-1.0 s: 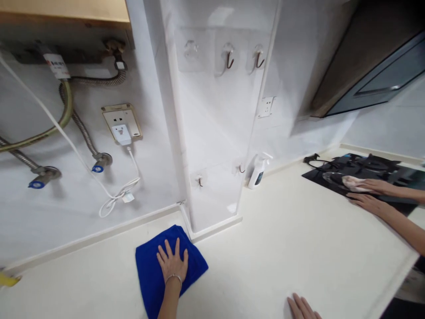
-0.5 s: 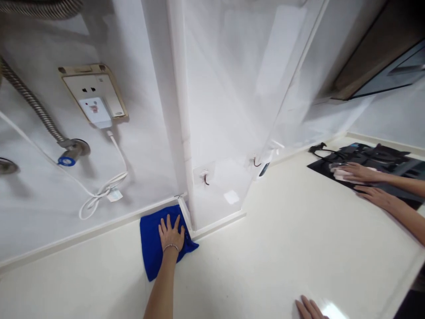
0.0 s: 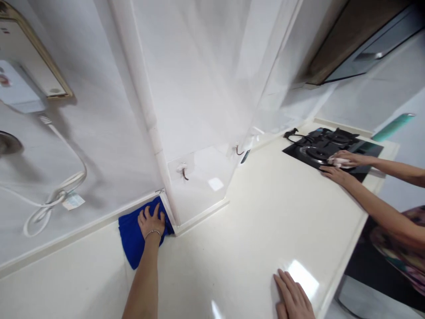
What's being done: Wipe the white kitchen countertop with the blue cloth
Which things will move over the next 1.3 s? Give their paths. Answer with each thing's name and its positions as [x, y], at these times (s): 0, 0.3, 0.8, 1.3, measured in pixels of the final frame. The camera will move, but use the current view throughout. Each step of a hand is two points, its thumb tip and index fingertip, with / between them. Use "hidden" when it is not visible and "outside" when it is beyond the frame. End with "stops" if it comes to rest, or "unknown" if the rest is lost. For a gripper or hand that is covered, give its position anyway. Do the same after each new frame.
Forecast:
blue cloth: [143, 230] [147, 242] [185, 303] [247, 311]
left hand: [161, 214]/[157, 206] [166, 227]/[161, 217] [206, 286]/[197, 262] outside/[268, 281]

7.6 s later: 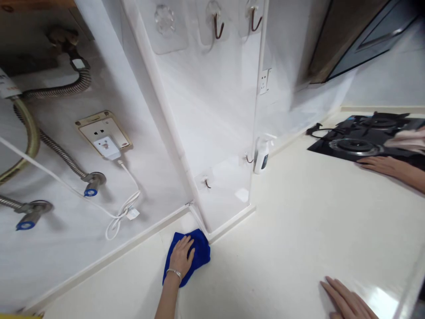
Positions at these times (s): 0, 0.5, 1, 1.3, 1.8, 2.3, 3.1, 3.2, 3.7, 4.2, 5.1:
blue cloth: [187, 255] [184, 238] [185, 237] [196, 266] outside outside outside outside outside [345, 278] [406, 264]
left hand: [193, 250]/[195, 240] [190, 225]/[184, 218] [192, 228]/[189, 217] [204, 251]/[200, 238] outside/[301, 299] outside outside outside outside [373, 275]/[345, 249] [249, 280]/[229, 268]

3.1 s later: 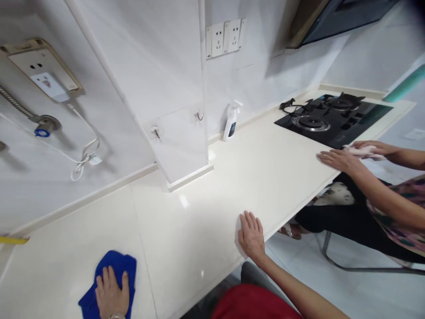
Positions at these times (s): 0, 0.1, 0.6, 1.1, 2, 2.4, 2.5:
blue cloth: [110, 287] [118, 290] [201, 255] [253, 210] [291, 201] [296, 194] [288, 196]
left hand: [123, 274]/[109, 269] [130, 278]/[115, 273] [210, 259]/[204, 240] [269, 207]/[261, 194] [190, 212]/[179, 207] stops
right hand: [243, 230]/[241, 214] [243, 230]/[241, 215] [260, 227]/[252, 217] [291, 227]/[281, 213] [281, 202]/[277, 188] [284, 188]/[287, 178] [275, 191]/[277, 179]

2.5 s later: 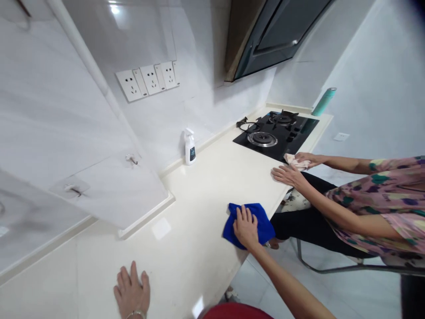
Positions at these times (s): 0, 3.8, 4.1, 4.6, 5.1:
blue cloth: [248, 225] [220, 228] [212, 241] [245, 226] [202, 239]
right hand: [235, 221]/[236, 207] [210, 228]/[206, 215] [199, 246]/[195, 230] [237, 223]/[236, 210] [193, 238]/[194, 222]

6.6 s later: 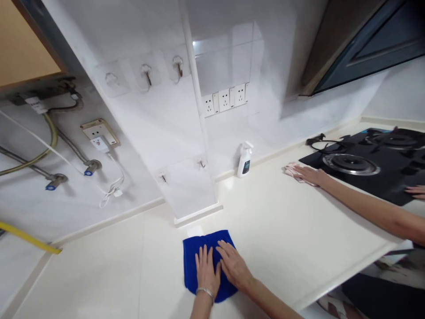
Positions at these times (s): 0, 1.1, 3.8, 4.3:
blue cloth: [210, 264] [212, 232] [159, 219] [162, 247]
left hand: [214, 261]/[210, 248] [226, 227]/[220, 215] [169, 211]/[170, 205] [173, 240]/[174, 231]
right hand: [226, 260]/[217, 248] [277, 272]/[270, 257] [281, 277]/[274, 261] [277, 273]/[270, 258]

